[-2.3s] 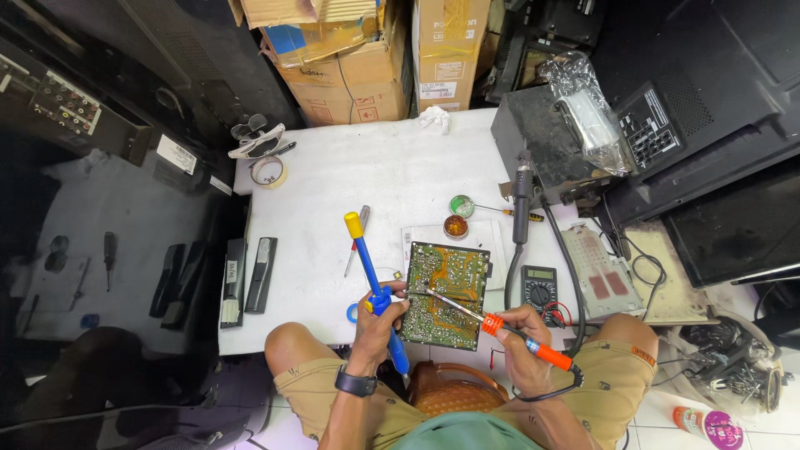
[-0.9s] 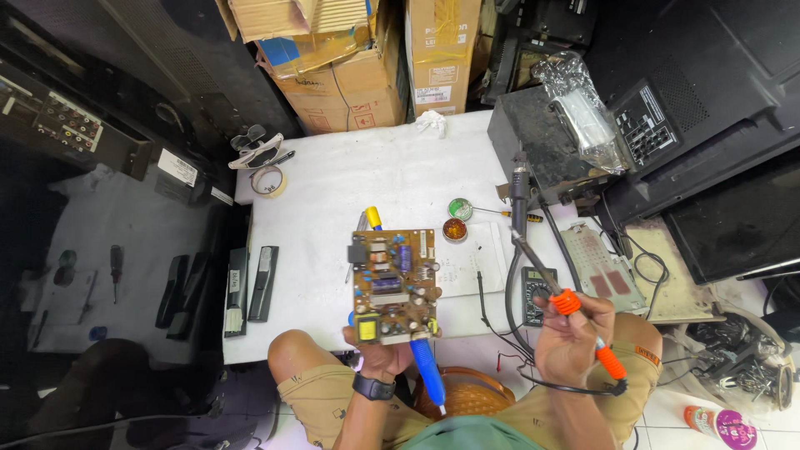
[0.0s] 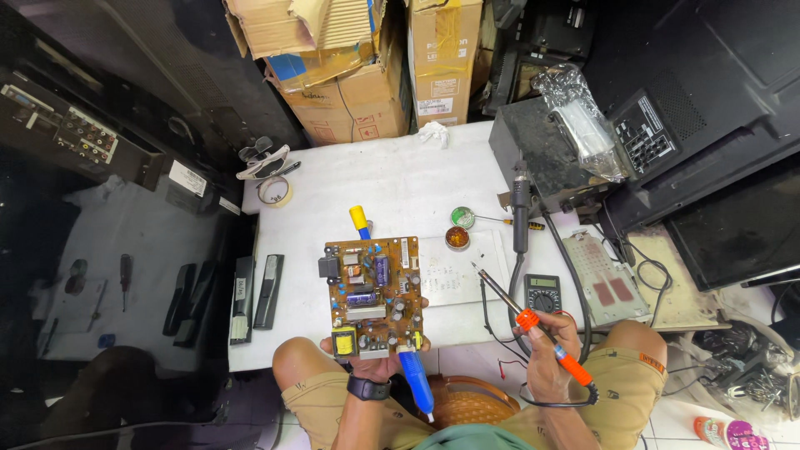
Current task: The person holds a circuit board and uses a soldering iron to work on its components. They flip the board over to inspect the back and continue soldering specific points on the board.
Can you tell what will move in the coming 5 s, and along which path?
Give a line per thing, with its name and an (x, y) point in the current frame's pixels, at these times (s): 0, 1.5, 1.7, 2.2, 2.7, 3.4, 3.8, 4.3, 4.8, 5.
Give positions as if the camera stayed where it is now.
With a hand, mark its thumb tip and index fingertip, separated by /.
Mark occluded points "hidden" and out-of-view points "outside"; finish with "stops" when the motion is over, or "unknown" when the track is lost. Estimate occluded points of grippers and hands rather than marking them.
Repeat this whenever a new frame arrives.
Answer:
brown and green circuit board: (374, 296) (401, 317) (420, 319) (426, 316) (420, 315) (387, 319) (422, 312) (468, 314) stops
orange soldering iron: (531, 324) (499, 289) (545, 295) (606, 280) (602, 282) (591, 271) stops
blue desoldering pump with yellow cap: (395, 323) (407, 363) (441, 360) (454, 351) (440, 346) (404, 352) (399, 337) (397, 328) (369, 297) (375, 297)
left hand: (344, 336)/(380, 297) (381, 361)/(404, 325) (405, 360)/(426, 322) (409, 354)/(425, 315) (405, 354)/(415, 317) (372, 360)/(396, 324) (444, 353)/(395, 305) (442, 320)/(392, 301) (394, 308)/(352, 283) (396, 308)/(356, 283)
right hand: (535, 329)/(536, 318) (490, 321)/(498, 293) (520, 324)/(539, 289) (612, 305)/(592, 279) (607, 310)/(596, 289) (593, 298)/(579, 282) (501, 316)/(495, 303) (491, 322)/(493, 309) (495, 326)/(500, 314) (496, 327)/(502, 315)

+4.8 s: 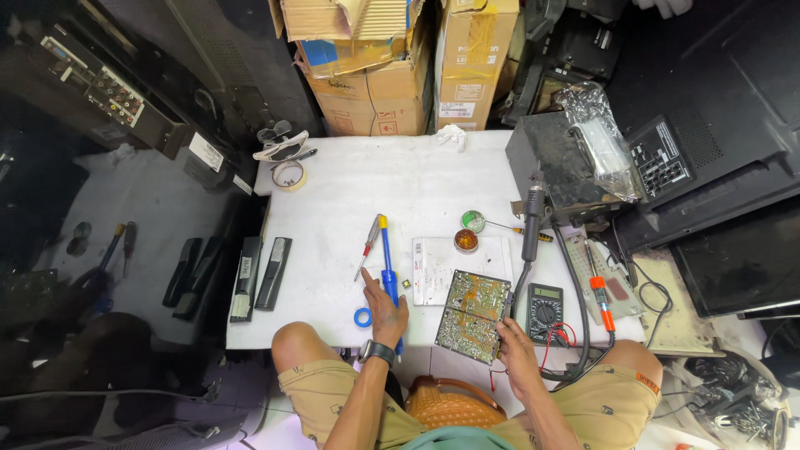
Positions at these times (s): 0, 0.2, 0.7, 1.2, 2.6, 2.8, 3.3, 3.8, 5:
brown and green circuit board: (472, 316) (472, 316) (480, 311) (481, 305) (460, 292) (463, 298) (461, 304) (465, 314) (459, 311)
small yellow and black transformer: (406, 284) (406, 284) (408, 280) (410, 276) (429, 289) (443, 295) (472, 310) (468, 313) (481, 310)
left hand: (399, 299)/(361, 271) (401, 300)/(365, 271) (405, 292)/(408, 283) (415, 283)/(411, 272) (428, 294)/(429, 282) (446, 302)/(447, 291) (472, 317)/(476, 296) (464, 320)/(466, 303) (477, 320)/(459, 284)
right hand: (498, 327)/(503, 317) (499, 328)/(504, 318) (510, 327)/(514, 320) (516, 323)/(526, 327) (473, 303)/(489, 278) (467, 315)/(485, 281) (500, 322)/(456, 315) (499, 325)/(462, 321) (491, 335)/(460, 326)

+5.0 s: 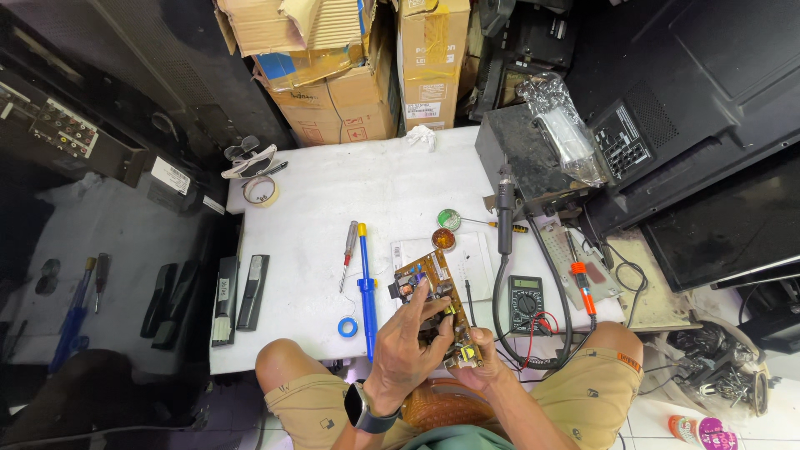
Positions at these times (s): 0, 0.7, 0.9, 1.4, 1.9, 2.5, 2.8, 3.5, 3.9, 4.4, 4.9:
brown and green circuit board: (438, 310) (435, 311) (434, 312) (433, 313) (439, 315) (408, 324) (401, 324) stops
small yellow and black transformer: (450, 309) (446, 312) (445, 312) (445, 314) (456, 310) (434, 317) (422, 309) (432, 309) stops
left hand: (448, 319)/(424, 286) (448, 320)/(398, 281) (447, 322)/(393, 282) (446, 324)/(394, 284) (451, 329)/(390, 288) (394, 319)/(393, 301) (381, 314)/(384, 302) (390, 322)/(380, 306) stops
right hand: (471, 331)/(440, 324) (467, 333)/(437, 327) (466, 335)/(436, 326) (463, 337)/(432, 330) (463, 334)/(428, 334) (462, 319)/(426, 319) (448, 312)/(453, 291) (437, 316)/(438, 304) stops

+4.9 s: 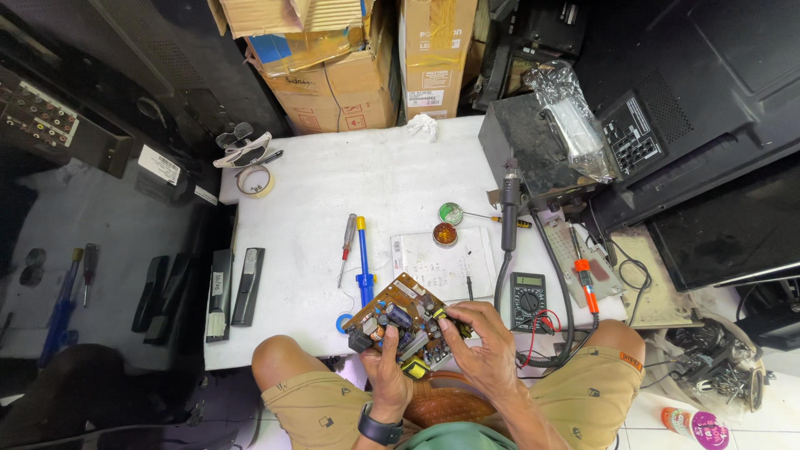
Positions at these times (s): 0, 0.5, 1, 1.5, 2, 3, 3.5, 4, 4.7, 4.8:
brown and green circuit board: (401, 326) (402, 326) (402, 328) (396, 329) (361, 361) (335, 393) stops
small yellow and black transformer: (439, 315) (439, 317) (441, 319) (435, 319) (395, 344) (371, 391) (371, 388) (371, 381) (369, 372) (372, 368)
left hand: (392, 327)/(381, 308) (392, 329)/(372, 305) (393, 329)/(374, 305) (388, 332)/(376, 313) (353, 359)/(352, 349) (327, 401)/(309, 383) (323, 402)/(293, 380) (322, 398)/(303, 375) (316, 394)/(311, 378) (318, 388)/(310, 363)
right hand: (444, 323)/(447, 311) (443, 324)/(445, 312) (445, 326)/(448, 317) (440, 327)/(441, 317) (403, 354)/(403, 344) (378, 399)/(377, 385) (379, 395)/(380, 380) (378, 392)/(374, 376) (376, 383)/(367, 361) (378, 376)/(370, 349)

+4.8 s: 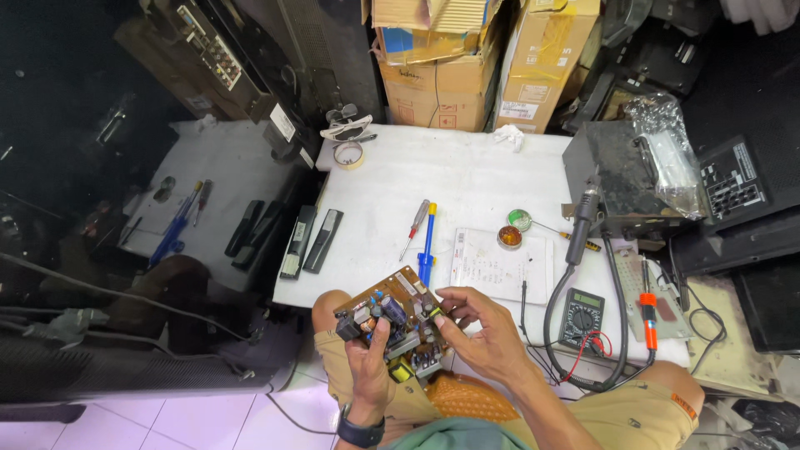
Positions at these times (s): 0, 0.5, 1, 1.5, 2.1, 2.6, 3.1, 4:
brown and green circuit board: (394, 326) (403, 322) (414, 315) (417, 312) (420, 306) (419, 306) (421, 306) (453, 282)
small yellow and black transformer: (435, 312) (442, 313) (453, 305) (455, 299) (466, 283) (468, 284) (475, 287) (452, 264)
left hand: (383, 319)/(378, 300) (392, 314)/(388, 294) (406, 307)/(405, 293) (405, 309)/(393, 293) (412, 306)/(405, 299) (412, 310)/(401, 304) (416, 310)/(408, 299) (416, 279)/(438, 265)
right hand: (439, 320)/(436, 296) (439, 320)/(445, 313) (453, 314)/(460, 303) (457, 308)/(463, 302) (466, 293)/(472, 280) (468, 291)/(475, 280) (473, 297)/(477, 288) (468, 308)/(476, 290)

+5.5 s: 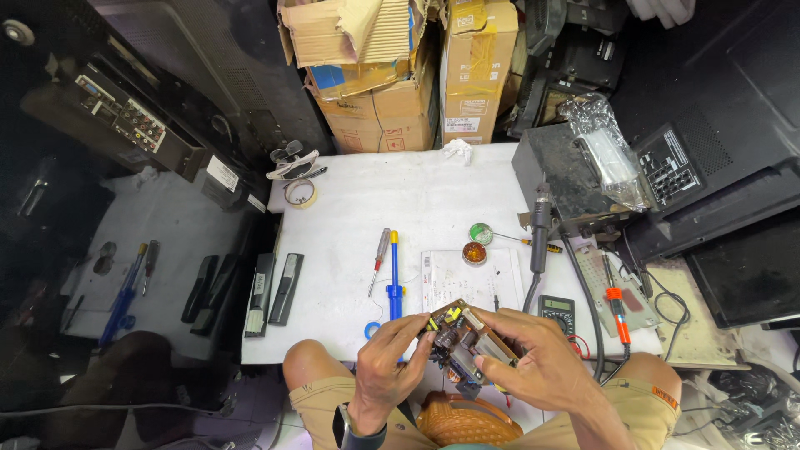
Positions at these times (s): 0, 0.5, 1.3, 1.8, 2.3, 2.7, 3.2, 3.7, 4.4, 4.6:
brown and green circuit board: (469, 349) (471, 351) (467, 351) (447, 347) (454, 330) (447, 321) stops
small yellow and black transformer: (432, 325) (435, 328) (431, 330) (401, 327) (417, 330) (413, 329) (420, 338) (424, 346) stops
left hand: (429, 333)/(426, 316) (433, 337)/(428, 323) (428, 339)/(424, 325) (399, 337)/(400, 318) (411, 340)/(413, 321) (409, 338)/(411, 319) (414, 347)/(418, 327) (417, 357)/(421, 337) stops
right hand: (481, 356)/(465, 311) (482, 362)/(462, 314) (481, 359)/(466, 313) (476, 339)/(461, 304) (478, 333)/(490, 317) (469, 329)/(485, 305) (429, 348)/(437, 338) (433, 355)/(437, 350) stops

